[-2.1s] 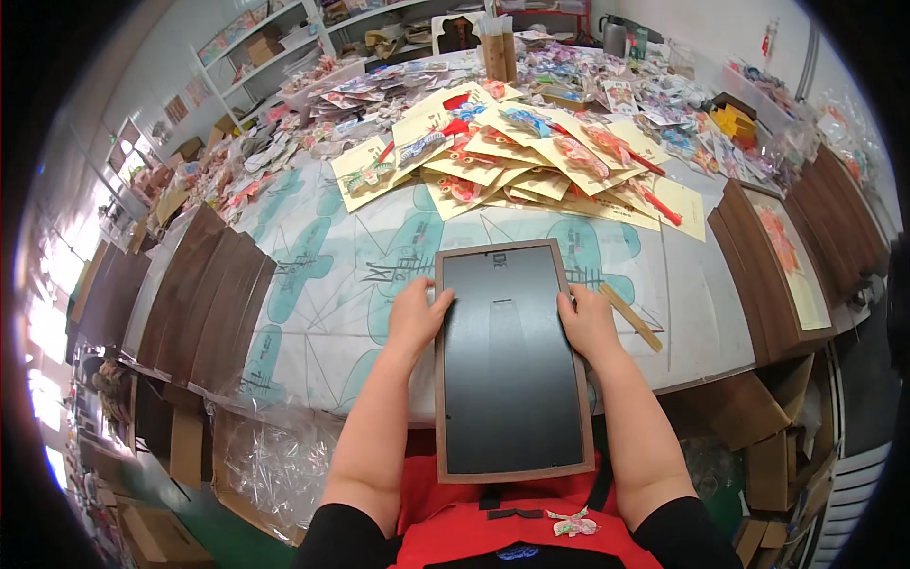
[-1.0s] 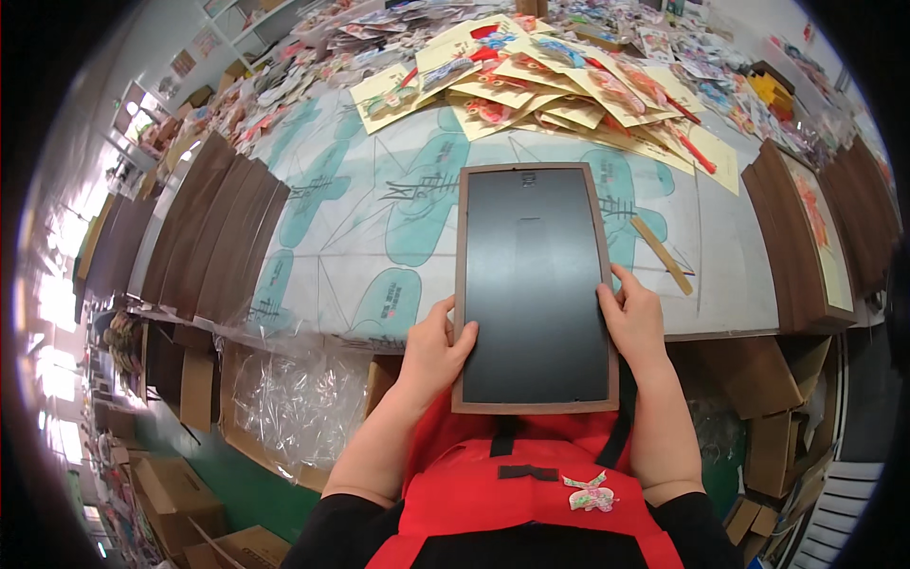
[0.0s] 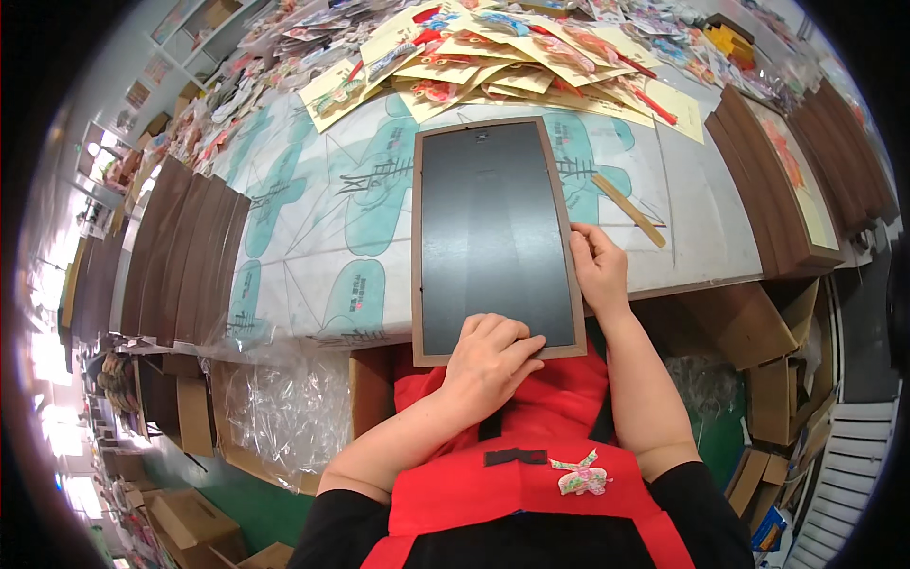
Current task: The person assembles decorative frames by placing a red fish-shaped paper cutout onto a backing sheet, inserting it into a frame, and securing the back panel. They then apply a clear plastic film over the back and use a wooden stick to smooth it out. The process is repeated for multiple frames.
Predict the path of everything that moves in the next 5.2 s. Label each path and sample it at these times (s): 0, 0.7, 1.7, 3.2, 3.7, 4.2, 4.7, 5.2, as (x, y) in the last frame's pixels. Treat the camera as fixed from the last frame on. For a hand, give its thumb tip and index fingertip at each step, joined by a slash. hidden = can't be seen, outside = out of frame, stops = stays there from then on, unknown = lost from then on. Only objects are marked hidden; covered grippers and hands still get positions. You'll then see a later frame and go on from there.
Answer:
black back panel: (495, 238) (494, 236) (317, 252) (322, 244) stops
cream sheet with red fish cutout: hidden hidden hidden (492, 27) (524, 81) (578, 276) (409, 276) (437, 271)
left hand: (534, 365)/(541, 341) (469, 286)/(450, 252) (276, 276)/(289, 265) (408, 294)/(402, 270) (393, 270)/(386, 250) (475, 304)/(495, 289) (361, 323)/(366, 303) (421, 330)/(384, 300)
right hand: (575, 234)/(571, 227) (574, 240)/(573, 230) (571, 245)/(569, 233) (511, 48)/(504, 34) (671, 21)/outside (587, 89)/(510, 57) (522, 247)/(488, 232) (492, 284)/(485, 246)

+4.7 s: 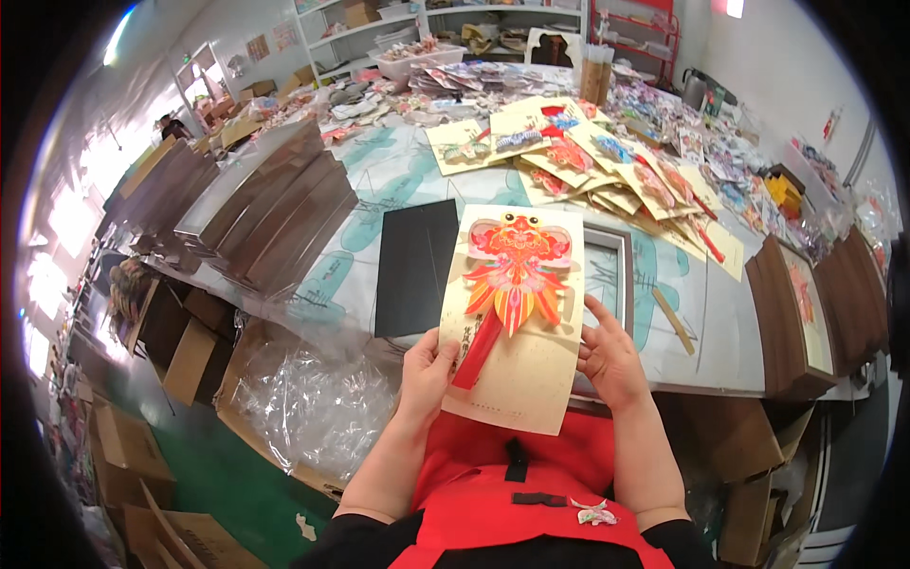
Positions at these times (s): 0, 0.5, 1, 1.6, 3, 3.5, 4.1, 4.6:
cream sheet with red fish cutout: (512, 316) (532, 320) (531, 364) (514, 352) (529, 358) (536, 359) (533, 358) (535, 365)
left hand: (455, 339)/(462, 326) (502, 362)/(482, 328) (505, 373)/(511, 353) (515, 412)/(521, 404) (520, 402)/(528, 394) (525, 404)/(524, 388) (519, 399)/(526, 399) (523, 406)/(531, 405)
right hand: (604, 320)/(578, 304) (570, 343)/(571, 314) (578, 375)/(579, 358) (534, 391)/(525, 378) (537, 399)/(536, 391) (536, 402)/(534, 394) (542, 402)/(541, 406) (542, 403)/(537, 399)

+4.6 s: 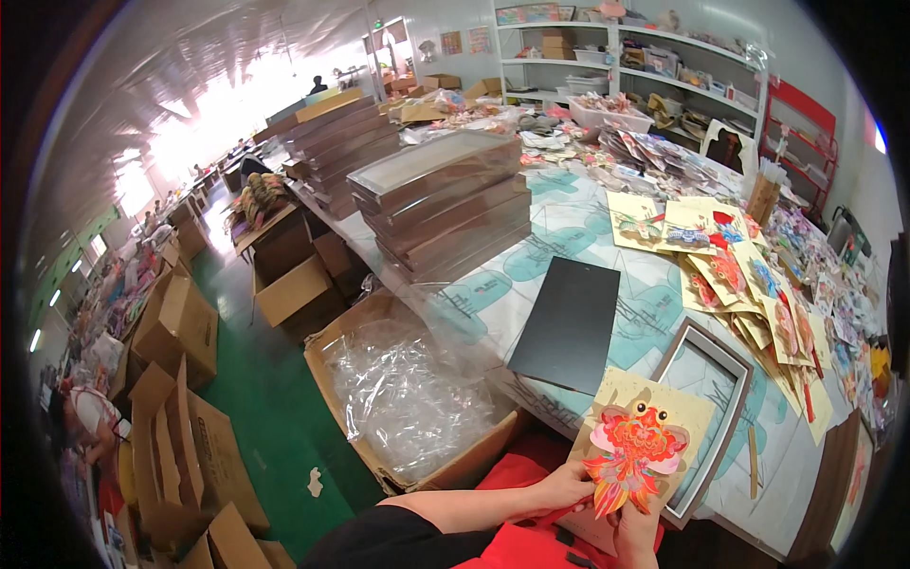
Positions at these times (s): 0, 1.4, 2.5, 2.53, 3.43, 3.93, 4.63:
cream sheet with red fish cutout: (634, 455) (642, 460) hidden hidden (632, 342) (721, 430) (756, 534)
left hand: (605, 486)/(611, 488) (483, 407)/(480, 385) unknown
right hand: (622, 491)/(621, 486) (637, 486)/(635, 482) (649, 492)/(660, 481) (657, 481)/(671, 470) (622, 560)/(626, 562) (712, 506)/(709, 497) (784, 535)/(789, 525)

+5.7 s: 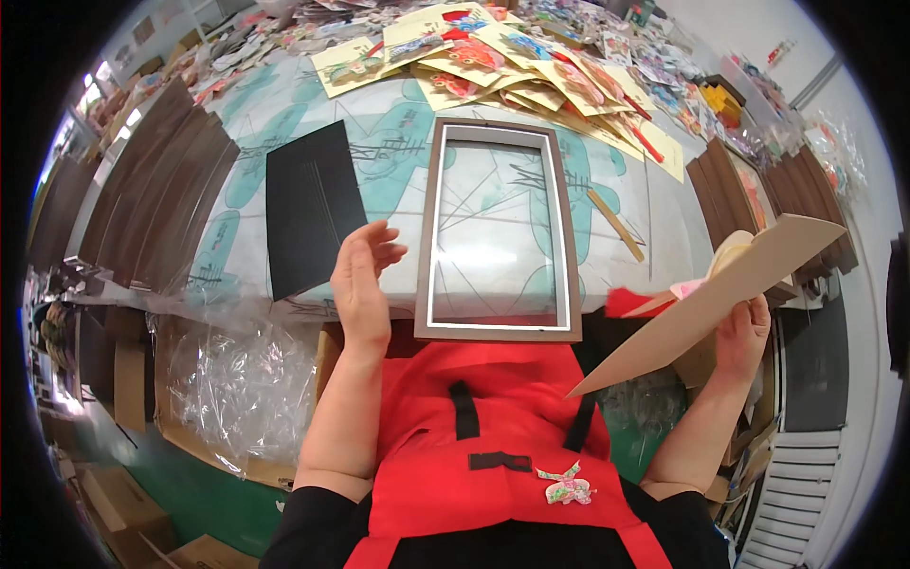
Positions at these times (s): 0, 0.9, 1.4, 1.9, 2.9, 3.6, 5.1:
cream sheet with red fish cutout: (711, 303) (503, 232) (509, 232) (507, 227) (496, 224) (501, 224) (494, 212)
left hand: (355, 241)/(383, 224) (326, 292)/(346, 279) (337, 297)/(358, 285) (342, 300)/(361, 289) (411, 323)/(408, 293) (464, 330)/(473, 308) (312, 277)/(294, 257)
right hand: (737, 298)/(739, 281) (562, 211)/(558, 206) (567, 206)/(566, 201) (565, 199)/(564, 195) (548, 298)/(559, 255) (537, 332)/(547, 291) (529, 191)/(530, 169)

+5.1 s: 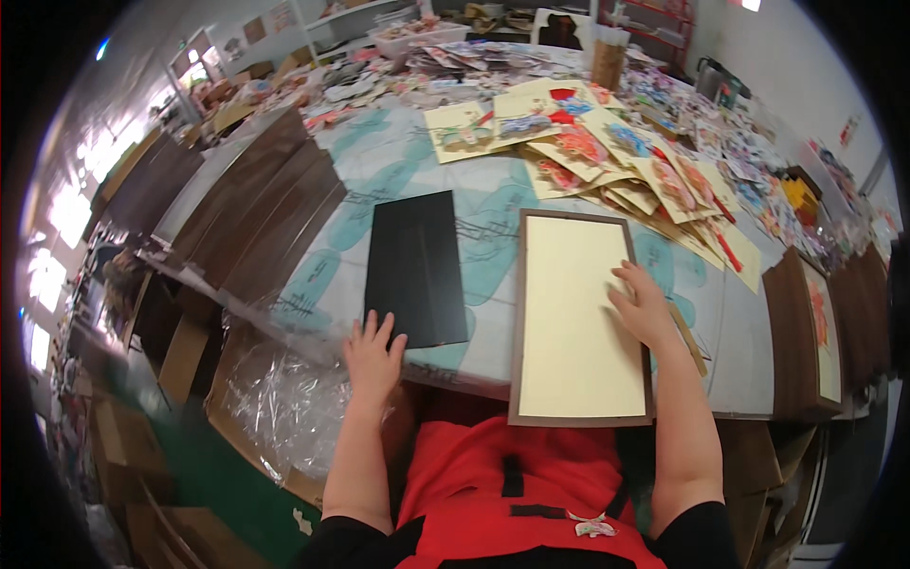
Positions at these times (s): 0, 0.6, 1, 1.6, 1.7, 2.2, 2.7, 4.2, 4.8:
black back panel: (415, 270) (420, 270) (431, 260) (599, 306) (631, 314) (617, 319) (584, 313) (576, 316) (576, 320)
clear plastic film: (299, 339) (299, 339) (299, 339) (299, 339) (306, 332) (341, 394) hidden hidden hidden
left hand: (399, 338)/(385, 315) (375, 338)/(377, 338) (392, 361)/(389, 339) (336, 324)/(294, 293) (326, 334)/(296, 315) (367, 392)/(360, 386) (357, 372)/(349, 352) (542, 382)/(540, 342) (545, 383)/(543, 342)
right hand: (612, 297)/(616, 275) (656, 376)/(655, 358) (625, 379)/(616, 355) (674, 364)/(672, 328) (697, 374)/(696, 341) (682, 359)/(677, 330) (643, 358)/(643, 332) (597, 268)/(600, 242) (586, 253)/(580, 238)

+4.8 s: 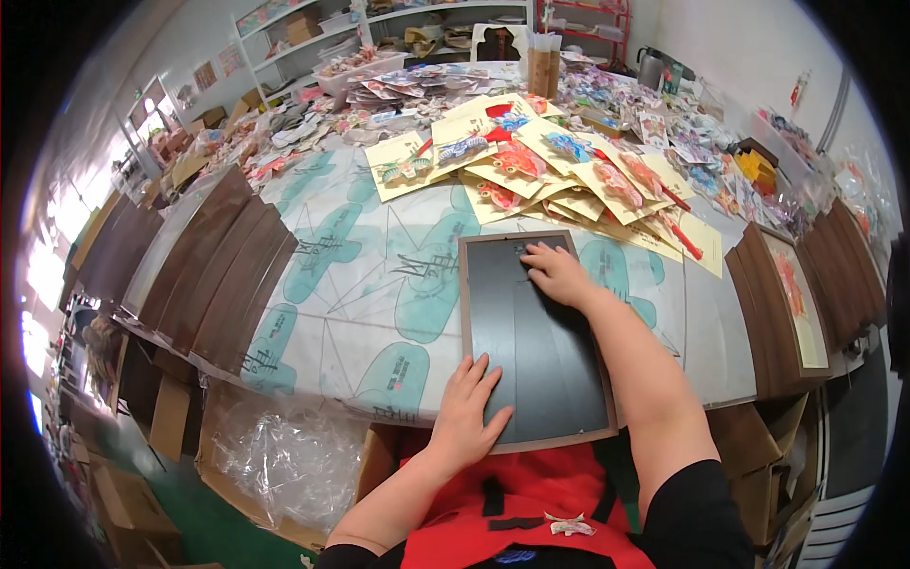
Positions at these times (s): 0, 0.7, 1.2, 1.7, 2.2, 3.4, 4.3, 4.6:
flat wooden stick: (647, 335) (643, 330) (591, 260) (526, 245) (521, 257) (603, 298) (586, 291) (607, 354)
left hand: (506, 409)/(497, 369) (559, 418)/(555, 374) (562, 420)/(557, 375) unknown
right hand: (534, 271)/(527, 256) (647, 334)/(653, 325) (596, 260)/(586, 251) (530, 250)/(515, 237) (529, 269)/(508, 247) (597, 286)/(592, 279) (592, 308)/(590, 285) (613, 352)/(608, 334)

